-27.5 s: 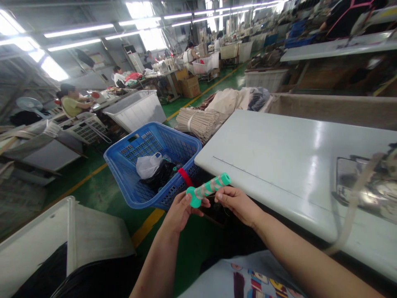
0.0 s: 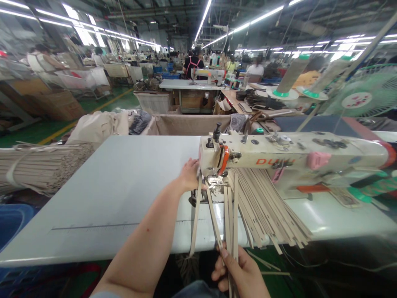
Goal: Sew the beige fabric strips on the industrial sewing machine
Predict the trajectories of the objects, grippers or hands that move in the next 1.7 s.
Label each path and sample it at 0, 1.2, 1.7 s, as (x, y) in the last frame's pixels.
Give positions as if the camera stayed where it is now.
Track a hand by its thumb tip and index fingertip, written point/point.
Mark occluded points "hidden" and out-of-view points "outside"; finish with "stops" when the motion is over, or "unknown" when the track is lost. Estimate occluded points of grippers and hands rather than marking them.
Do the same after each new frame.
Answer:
small bunch of beige fabric strips: (228, 228) (240, 205) (244, 197)
right hand: (222, 245)/(218, 249) (233, 213)/(249, 206) (250, 215)/(250, 209)

